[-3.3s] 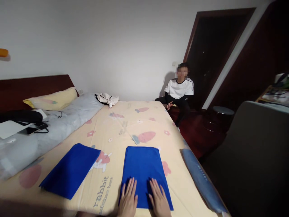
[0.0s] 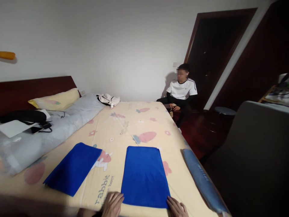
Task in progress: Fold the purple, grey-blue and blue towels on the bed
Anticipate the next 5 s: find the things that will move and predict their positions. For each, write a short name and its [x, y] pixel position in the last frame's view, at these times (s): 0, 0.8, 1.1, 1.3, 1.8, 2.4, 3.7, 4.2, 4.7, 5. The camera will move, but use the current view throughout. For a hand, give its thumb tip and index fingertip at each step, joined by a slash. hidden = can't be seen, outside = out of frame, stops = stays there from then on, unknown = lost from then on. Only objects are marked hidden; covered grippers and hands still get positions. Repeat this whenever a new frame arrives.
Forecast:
left hand: [116, 203]/[125, 198] [121, 187]/[123, 186] [120, 190]/[124, 186] [125, 190]/[126, 186] [139, 193]/[142, 186] [119, 198]/[127, 188] [140, 199]/[144, 192] [119, 200]/[127, 189] [119, 198]/[126, 192] [119, 193]/[123, 185]

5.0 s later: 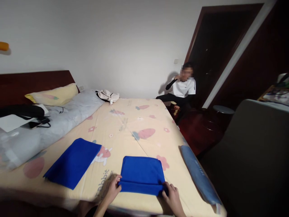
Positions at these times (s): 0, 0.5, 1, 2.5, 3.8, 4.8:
left hand: [118, 186]/[122, 179] [137, 192]/[142, 184] [118, 192]/[125, 181] [120, 189]/[129, 177] [132, 185]/[138, 170] [139, 184]/[140, 175]
right hand: [164, 190]/[162, 185] [146, 194]/[142, 186] [166, 196]/[160, 185] [163, 191]/[157, 179] [151, 185]/[146, 172] [152, 169]/[150, 163]

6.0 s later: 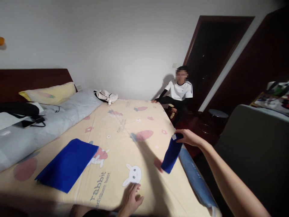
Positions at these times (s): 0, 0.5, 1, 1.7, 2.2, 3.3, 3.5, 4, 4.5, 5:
blue towel: [172, 154] [182, 166] [183, 171] [183, 171] [184, 173] stops
blue towel: [69, 165] [69, 165] [69, 165] [70, 161] [99, 171] [132, 175] [133, 174] [134, 176] [138, 180] [136, 179]
left hand: [140, 198]/[141, 188] [133, 187]/[135, 185] [70, 182]/[68, 176] [62, 166]/[62, 167] [126, 175]/[127, 175] [134, 178]/[133, 178] unknown
right hand: [175, 139]/[174, 134] [194, 189]/[187, 181] [194, 199]/[189, 189] [194, 199]/[190, 190] [172, 198]/[170, 190] [135, 182]/[133, 182] [135, 184]/[133, 188] [138, 184]/[135, 188] [159, 177]/[157, 180] [177, 186]/[177, 187]

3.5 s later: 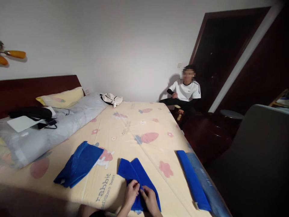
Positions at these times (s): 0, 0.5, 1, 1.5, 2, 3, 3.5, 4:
blue towel: [138, 178] [139, 180] [143, 184] [141, 183] [141, 182] [140, 181] [136, 182] [137, 176]
right hand: [140, 188]/[138, 192] [143, 188]/[140, 192] [165, 182]/[164, 186] [185, 194]/[186, 195] [169, 186]/[168, 178] [167, 179]/[166, 177] [171, 173]/[170, 174] [178, 158]/[176, 159]

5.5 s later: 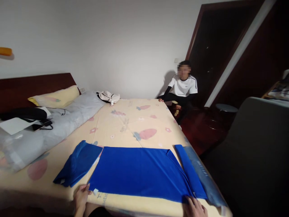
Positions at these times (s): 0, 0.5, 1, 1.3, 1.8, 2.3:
left hand: [88, 183]/[87, 187] [87, 183]/[86, 182] [148, 200]/[149, 182] [147, 203]/[148, 186] [110, 157]/[109, 153] [107, 152]/[107, 149]

